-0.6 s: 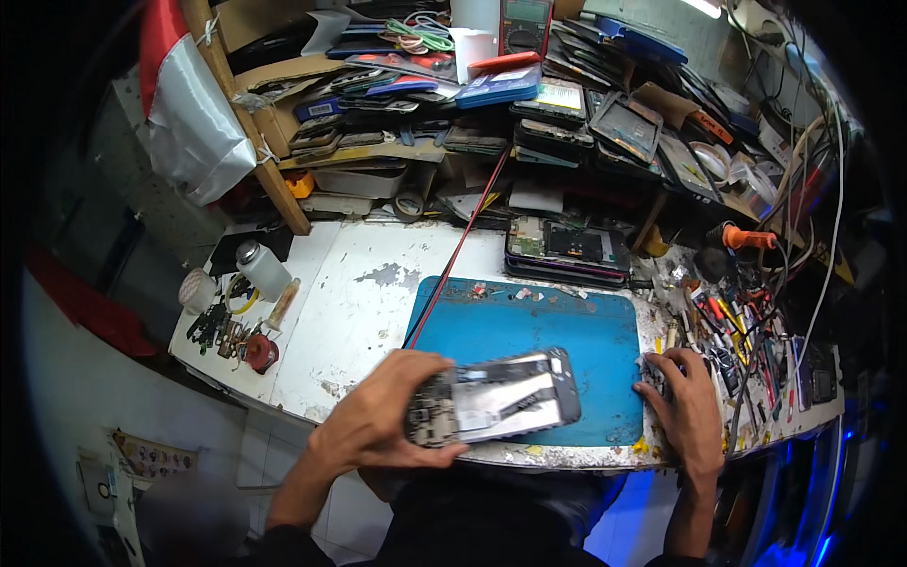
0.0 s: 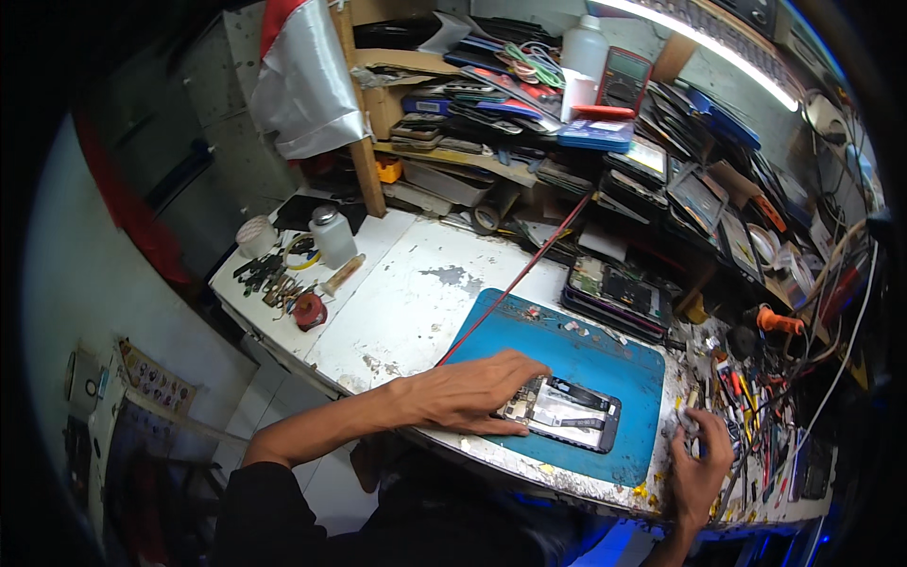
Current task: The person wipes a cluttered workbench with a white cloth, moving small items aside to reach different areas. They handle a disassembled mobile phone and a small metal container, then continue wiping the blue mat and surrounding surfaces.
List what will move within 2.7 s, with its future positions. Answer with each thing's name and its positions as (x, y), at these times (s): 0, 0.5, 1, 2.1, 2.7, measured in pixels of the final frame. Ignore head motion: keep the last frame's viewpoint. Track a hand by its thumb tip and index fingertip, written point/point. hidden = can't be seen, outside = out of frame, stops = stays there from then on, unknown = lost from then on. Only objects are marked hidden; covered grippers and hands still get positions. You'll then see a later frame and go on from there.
small crumpled white cloth: (689, 424) (662, 442) (670, 436) (687, 432) (264, 381)
left hand: (524, 435)/(542, 370) (515, 519)/(551, 461) (408, 428)/(395, 352) (369, 318)/(349, 299) (252, 408)/(245, 366)
right hand: (682, 436)/(690, 416) (657, 457)/(667, 438) (661, 457)/(671, 438) (679, 446)/(700, 421) (275, 381)/(280, 358)

